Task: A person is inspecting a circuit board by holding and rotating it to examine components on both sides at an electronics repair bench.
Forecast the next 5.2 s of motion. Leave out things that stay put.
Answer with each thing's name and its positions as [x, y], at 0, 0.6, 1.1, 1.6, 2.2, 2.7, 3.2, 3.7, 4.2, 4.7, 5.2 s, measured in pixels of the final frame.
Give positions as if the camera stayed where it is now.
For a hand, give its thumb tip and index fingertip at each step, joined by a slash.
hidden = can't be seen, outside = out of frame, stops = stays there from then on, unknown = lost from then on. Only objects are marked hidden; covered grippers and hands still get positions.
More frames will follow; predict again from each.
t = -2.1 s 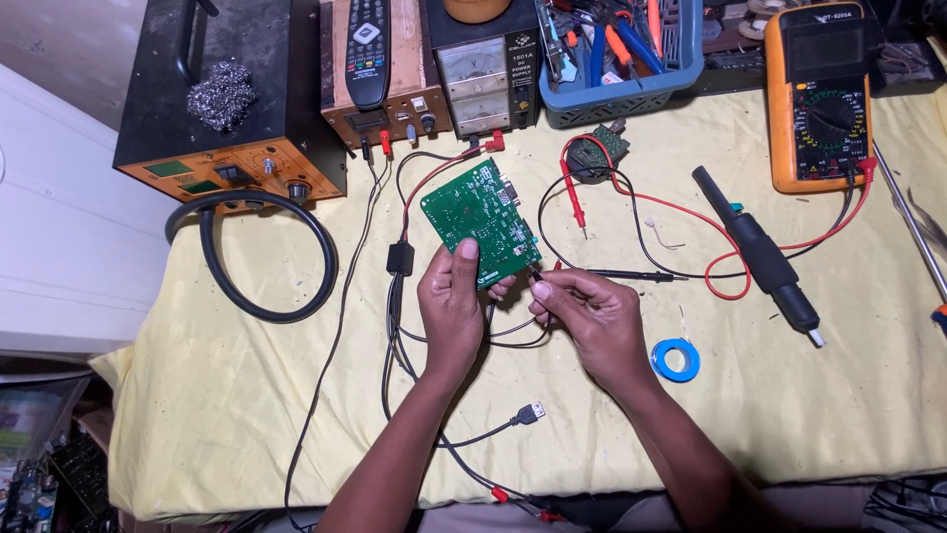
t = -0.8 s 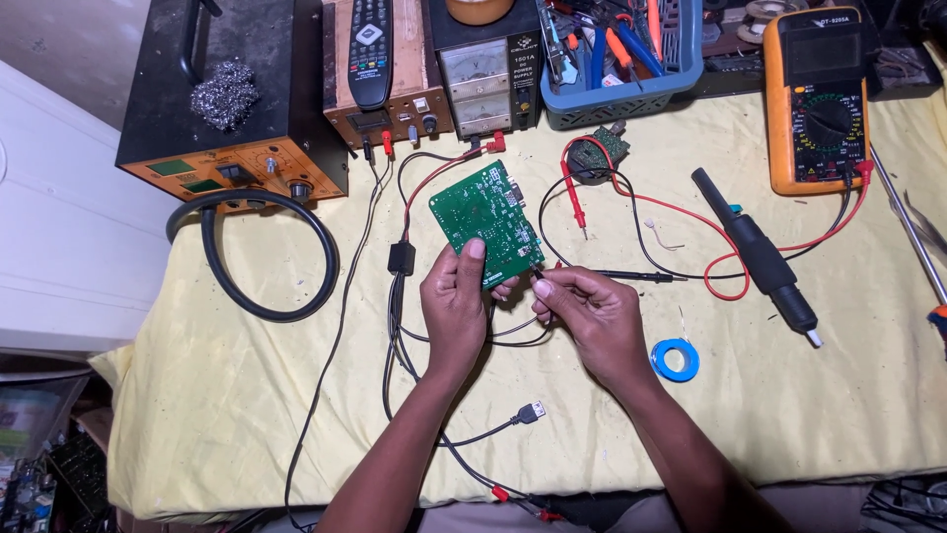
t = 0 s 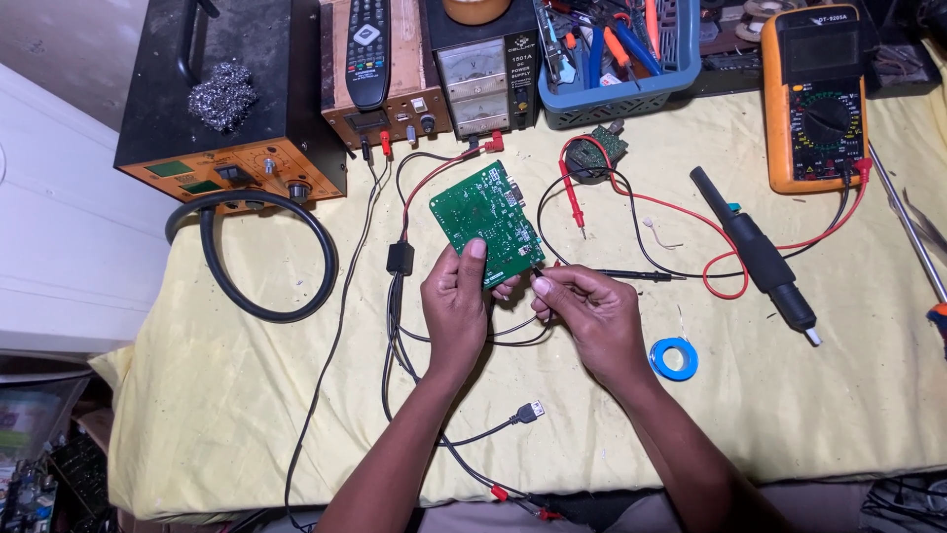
green circuit board: [487, 222] [469, 222] [412, 215] [439, 222] [469, 227] [474, 223] [480, 226] [484, 227] [490, 231] stops
red alligator clip lead: hidden hidden [550, 280] [545, 268] [538, 253] [524, 276] stops
black alligator clip lead: [537, 272] [520, 277] [466, 275] [480, 288] [502, 291] [509, 284] [515, 287] stops
left hand: [475, 243]/[497, 261] [438, 247]/[460, 251] [388, 230]/[414, 223] [432, 232]/[437, 216] [461, 236]/[472, 231] [456, 245]/[470, 240] [466, 245]/[480, 240] [471, 246]/[484, 243] [479, 251]/[490, 249] stops
right hand: [539, 282]/[533, 278] [528, 284]/[522, 266] [619, 239]/[602, 227] [557, 291]/[543, 285] [538, 266]/[547, 240] [530, 284]/[519, 267] stops

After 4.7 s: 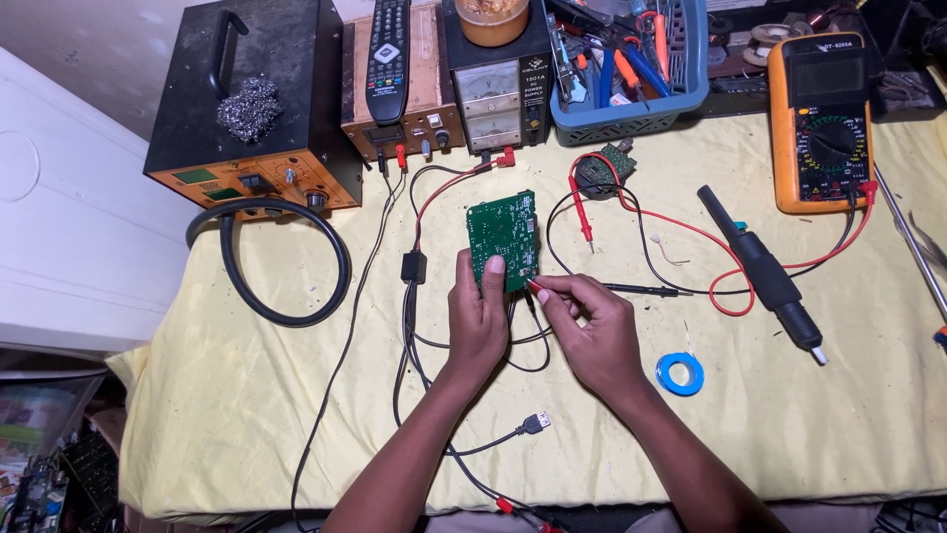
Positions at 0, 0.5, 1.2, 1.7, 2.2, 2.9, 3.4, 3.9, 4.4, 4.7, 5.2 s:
green circuit board: [503, 243] [505, 242] [504, 242] [508, 242] [508, 241] [506, 244] [506, 244] [484, 235] [491, 233] [498, 237] [460, 221]
red alligator clip lead: [534, 287] [536, 286] [537, 286] [539, 285] [542, 282] [541, 284] [541, 282] [546, 277] stops
black alligator clip lead: [530, 302] [531, 301] [531, 300] [533, 301] [538, 303] [538, 304] [538, 304] [530, 292] [536, 287] stops
left hand: [490, 262]/[503, 261] [494, 265]/[503, 264] [492, 264]/[506, 263] [497, 266]/[505, 264] [531, 286]/[508, 253] [530, 284]/[510, 248] [530, 282]/[514, 248] [524, 282]/[497, 246] [516, 272]/[497, 237] [514, 269]/[500, 243] [468, 243]/[477, 241]
right hand: [543, 293]/[533, 279] [544, 292]/[534, 279] [544, 291]/[534, 277] [549, 292]/[537, 278] [551, 291]/[541, 278] [550, 292]/[541, 278] [550, 291]/[540, 278] [562, 279]/[546, 266] [542, 293]/[532, 283] stops

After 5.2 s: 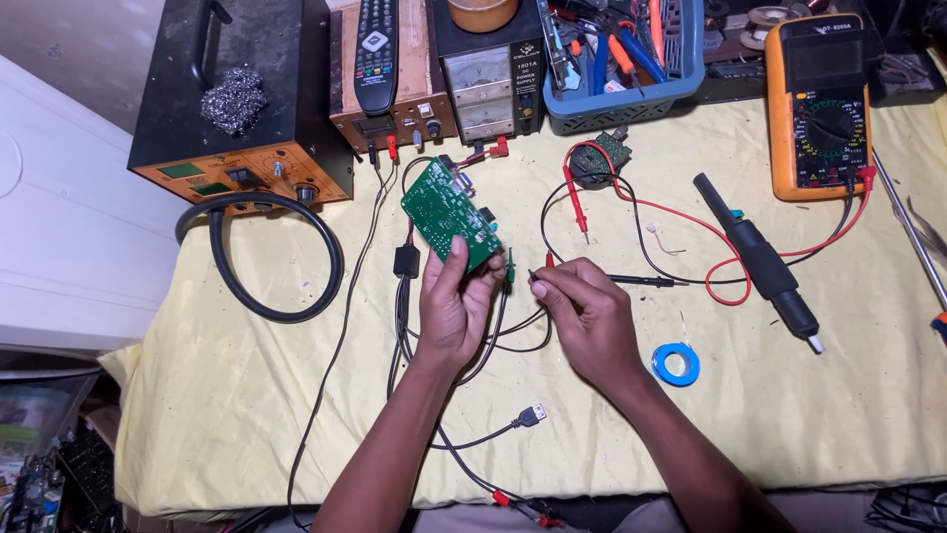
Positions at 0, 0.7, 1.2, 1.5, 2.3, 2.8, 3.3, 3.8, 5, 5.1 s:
green circuit board: [451, 215] [471, 226] [481, 234] [484, 235] [486, 237] [478, 232] [484, 235] stops
red alligator clip lead: [549, 261] [549, 261] [549, 261] [549, 261] [549, 261] [553, 266] [533, 281] stops
left hand: [459, 237]/[469, 234] [455, 230]/[481, 252] [478, 240]/[494, 252] [484, 244]/[499, 257] [491, 253]/[503, 269] [482, 245]/[493, 262] [488, 246]/[500, 264] stops
right hand: [539, 285]/[527, 277] [529, 293]/[521, 285] [537, 287]/[529, 281] [537, 288]/[527, 285] [536, 283]/[527, 280] [551, 282]/[566, 256] [547, 287]/[535, 276] stops

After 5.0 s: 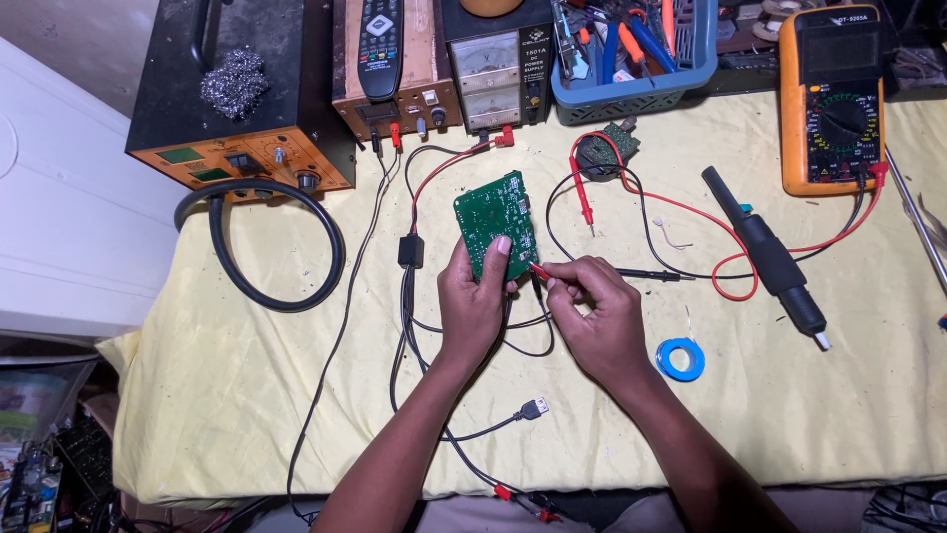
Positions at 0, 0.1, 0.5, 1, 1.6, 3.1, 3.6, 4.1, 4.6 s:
left hand: [502, 240]/[509, 255] [498, 240]/[508, 254] [499, 238]/[502, 225] [497, 235]/[503, 230] stops

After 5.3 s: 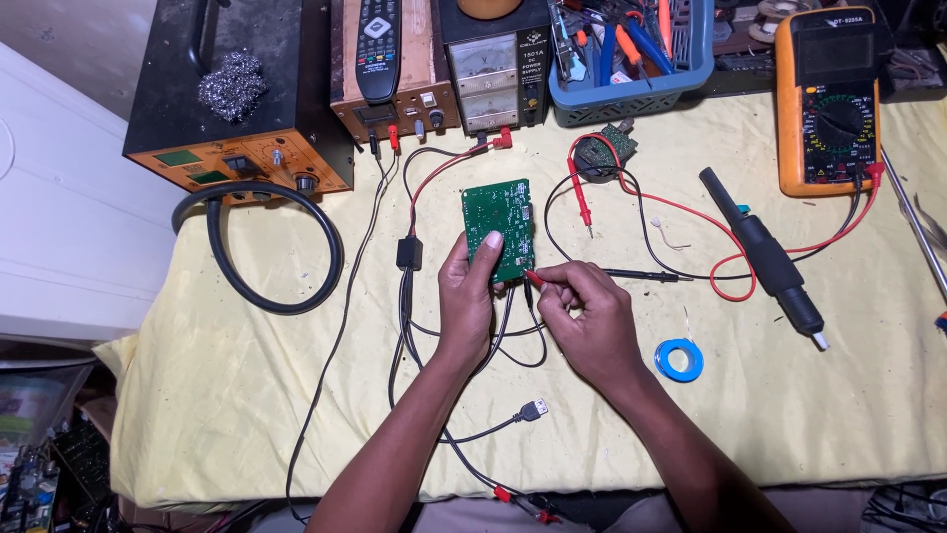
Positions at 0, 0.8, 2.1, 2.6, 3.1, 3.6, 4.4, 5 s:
red alligator clip lead: [534, 278] [534, 279] [533, 281] [532, 281] [534, 280] [533, 280] [533, 281] [559, 263]
right hand: [548, 288]/[537, 278] [550, 289]/[537, 279] [548, 289]/[537, 279] [548, 289]/[535, 279] [548, 289]/[537, 279] [549, 290]/[536, 279] [549, 290]/[536, 279] [570, 280]/[561, 246]

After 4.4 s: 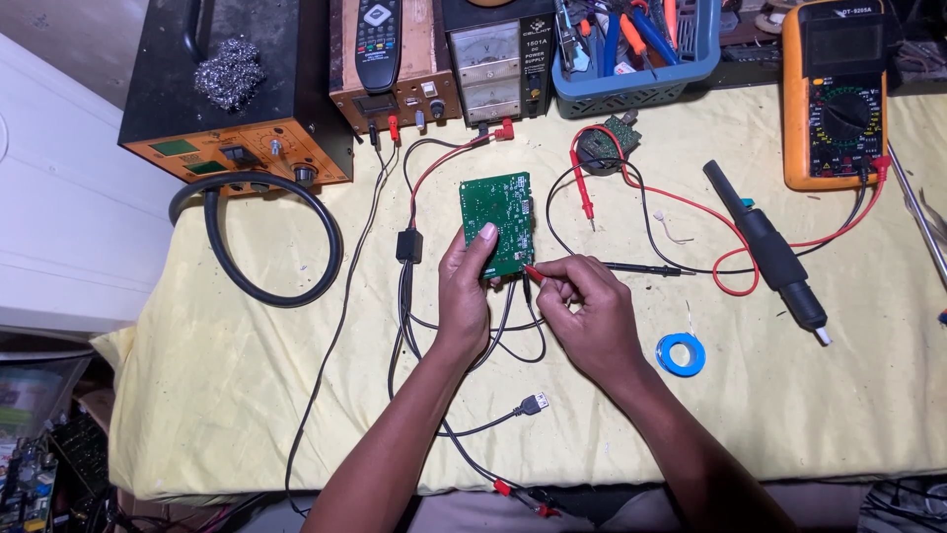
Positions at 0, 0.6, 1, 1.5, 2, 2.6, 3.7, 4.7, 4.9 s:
green circuit board: [497, 227] [500, 221] [560, 248] [564, 254] [558, 256] [553, 256] [558, 251] stops
red alligator clip lead: [534, 274] [561, 257] hidden hidden hidden hidden hidden hidden hidden
black alligator clip lead: [527, 289] [513, 282] [505, 273] [495, 261] [484, 250] [479, 247] [486, 229] [493, 225] [494, 225]
left hand: [492, 224]/[504, 231] [494, 237]/[506, 238] [556, 281]/[571, 235] [560, 279]/[576, 241] [554, 282]/[564, 275] [554, 280]/[564, 272] [545, 270]/[552, 265] [560, 276]/[560, 261] [560, 275]/[560, 262]
right hand: [550, 283]/[537, 273] [571, 274]/[563, 239] [638, 255]/[591, 222] [621, 256]/[601, 221] [618, 256]/[591, 220] [617, 256]/[588, 220] [616, 264]/[600, 218] stops

